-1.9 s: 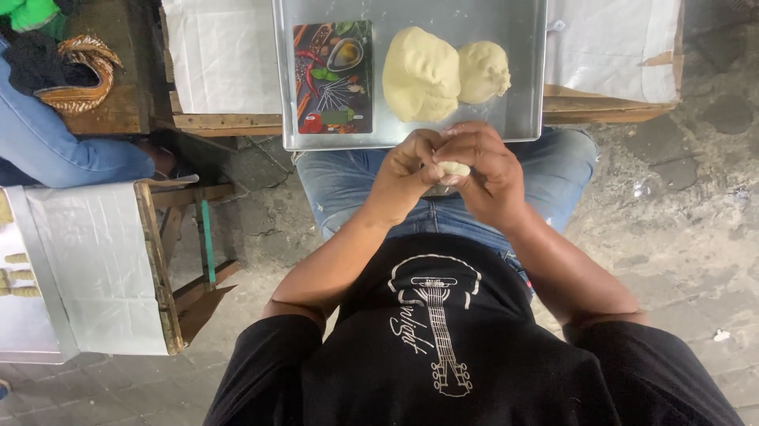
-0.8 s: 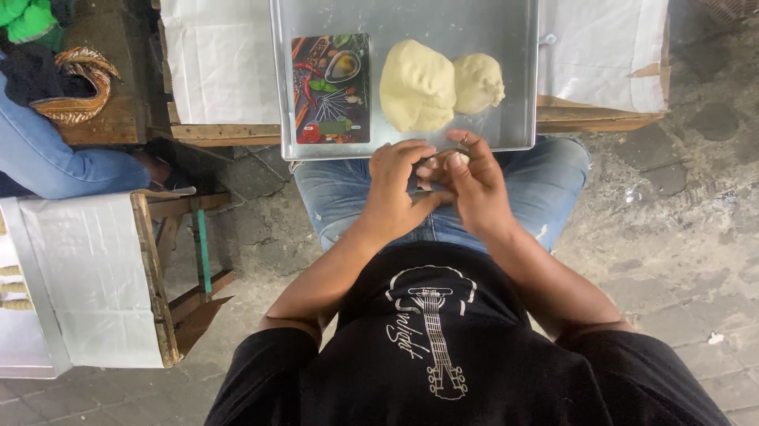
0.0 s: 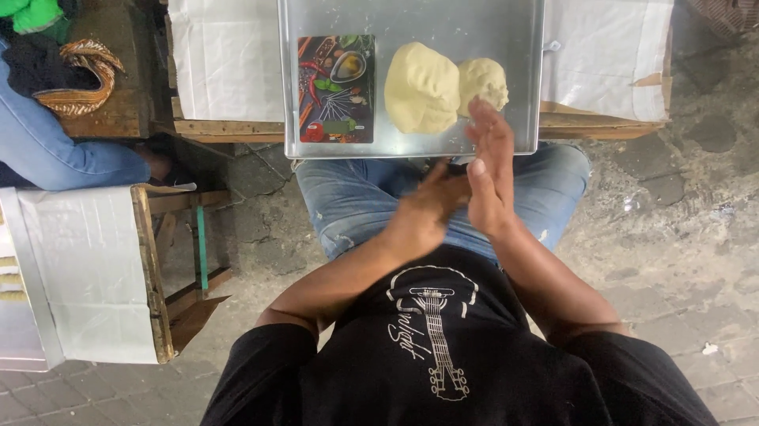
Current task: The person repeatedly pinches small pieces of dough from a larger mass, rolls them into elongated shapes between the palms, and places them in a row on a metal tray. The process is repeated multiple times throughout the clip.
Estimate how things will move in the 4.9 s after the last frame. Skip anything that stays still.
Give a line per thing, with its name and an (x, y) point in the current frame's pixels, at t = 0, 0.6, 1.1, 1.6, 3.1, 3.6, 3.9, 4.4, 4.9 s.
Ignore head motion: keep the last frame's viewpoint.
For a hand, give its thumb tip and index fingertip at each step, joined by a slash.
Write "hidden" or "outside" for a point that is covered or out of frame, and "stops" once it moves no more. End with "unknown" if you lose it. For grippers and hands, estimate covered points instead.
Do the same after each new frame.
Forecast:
left hand: (466, 194)/(482, 190) (428, 203)/(468, 158) (410, 170)/(441, 151) (411, 161)/(426, 154) (372, 156)/(416, 111) (362, 171)/(403, 108) (393, 183)/(425, 119) (359, 148)/(427, 123) (390, 169)/(445, 134)
right hand: (478, 162)/(486, 105) (394, 242)/(400, 134) (413, 237)/(432, 126) (411, 190)/(401, 167) (407, 158)/(431, 156) (413, 203)/(430, 107) (414, 222)/(456, 116) (390, 244)/(394, 145) (411, 211)/(400, 151)

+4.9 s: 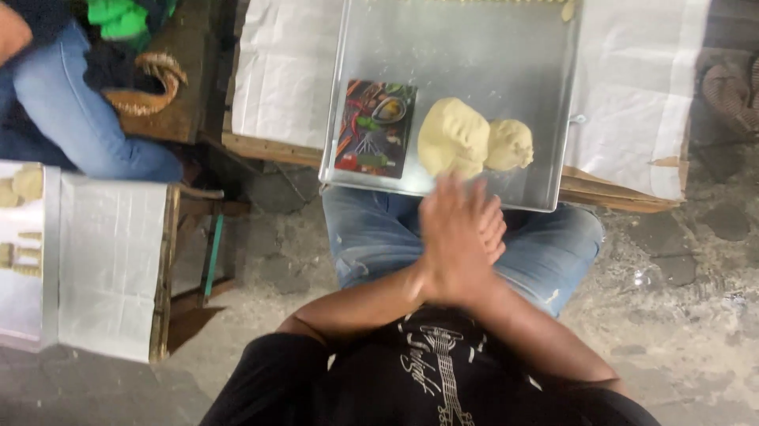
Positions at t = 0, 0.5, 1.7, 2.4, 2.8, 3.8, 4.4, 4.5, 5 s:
small tapered dough piece: hidden hidden (439, 204) (451, 199) (442, 218) hidden hidden hidden hidden
left hand: (417, 203)/(470, 180) (415, 167)/(478, 159) (363, 147)/(459, 102) (397, 156)/(483, 132) (409, 183)/(467, 164) (405, 226)/(436, 148) (397, 187)/(443, 146) (417, 192)/(461, 163) (419, 215)/(454, 138)
right hand: (429, 245)/(429, 188) (399, 305)/(421, 195) (554, 186)/(547, 115) (600, 166)/(554, 90) (424, 244)/(428, 169) (393, 302)/(403, 205) (426, 260)/(443, 176) (460, 213)/(481, 130) (426, 224)/(504, 156)

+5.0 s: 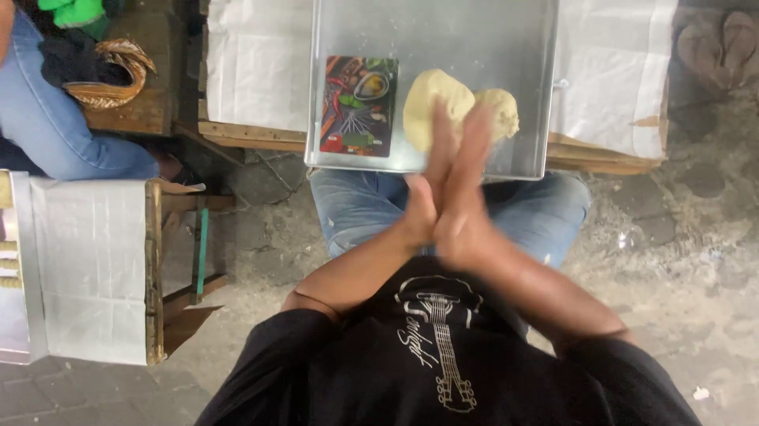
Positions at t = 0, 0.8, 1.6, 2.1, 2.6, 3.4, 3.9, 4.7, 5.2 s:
small tapered dough piece: hidden (432, 176) (431, 174) (439, 162) (429, 172) (434, 171) (430, 177) hidden hidden
left hand: (416, 185)/(446, 104) (364, 129)/(448, 82) (376, 120)/(458, 87) (379, 118)/(458, 90) (381, 119)/(456, 95) (384, 122)/(459, 96) stops
right hand: (423, 195)/(498, 119) (444, 213)/(438, 131) (423, 240)/(424, 161) (458, 217)/(465, 131) (431, 231)/(455, 136) (434, 229)/(430, 150) (423, 236)/(424, 163) (416, 246)/(418, 164) (420, 243)/(418, 171)

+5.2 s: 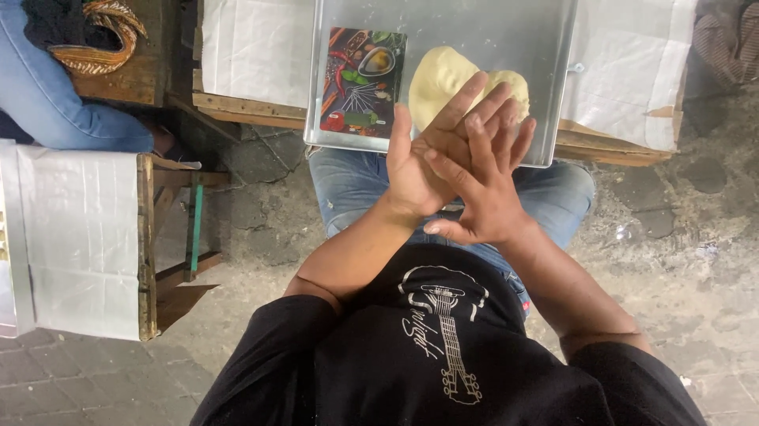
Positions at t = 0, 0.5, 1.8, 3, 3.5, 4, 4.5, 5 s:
small tapered dough piece: hidden (450, 154) (444, 159) (450, 164) (442, 170) (450, 170) (483, 154) (474, 175)
left hand: (399, 103)/(482, 78) (395, 101)/(477, 80) (399, 104)/(473, 79) (403, 103)/(490, 92) (401, 103)/(487, 90) (409, 108)/(483, 88) (471, 172)/(483, 136) (468, 180)/(474, 157)
right hand: (427, 229)/(429, 153) (438, 214)/(443, 120) (425, 223)/(426, 161) (437, 223)/(447, 137) (448, 214)/(463, 126) (438, 183)/(461, 143) (507, 147)/(489, 148) (477, 186)/(485, 164)

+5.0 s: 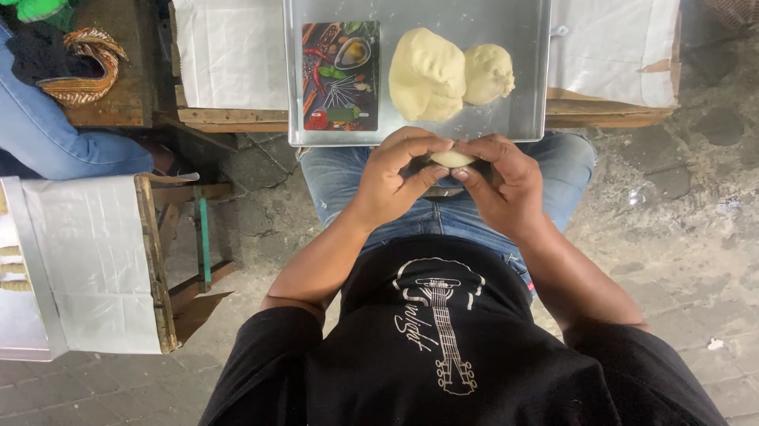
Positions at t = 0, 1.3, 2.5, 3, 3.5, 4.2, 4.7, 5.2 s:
small tapered dough piece: (451, 159) (460, 69) outside stops
left hand: (443, 165)/(446, 140) (451, 71)/(456, 64) outside outside outside (493, 3)/outside (497, 12)/outside outside
right hand: (456, 169)/(461, 145) (469, 146)/(480, 128) (479, 169)/(474, 157) (477, 168)/(473, 157) (476, 167)/(472, 155) (500, 117)/(506, 127) (482, 115)/(475, 111) (472, 143)/(469, 130)

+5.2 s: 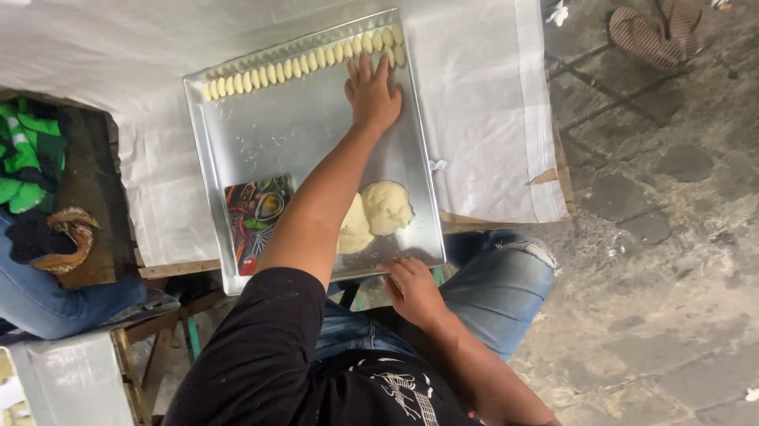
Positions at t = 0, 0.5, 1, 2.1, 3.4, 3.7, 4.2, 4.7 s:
small torn dough piece: hidden hidden hidden hidden hidden (412, 238) (412, 219) (398, 254)
left hand: (394, 87)/(385, 56) (378, 94)/(370, 69) (389, 75)/(385, 55) (391, 101)/(389, 84) (409, 209)/(413, 193) (403, 211)/(412, 200) (409, 222)/(410, 193) (407, 225)/(411, 192)
right hand: (384, 277)/(379, 266) (388, 275)/(383, 267) (388, 273)/(384, 263) (398, 256)/(390, 251) (405, 211)/(409, 200) (412, 243)/(414, 240) (403, 221)/(412, 214) (409, 255)/(400, 249)

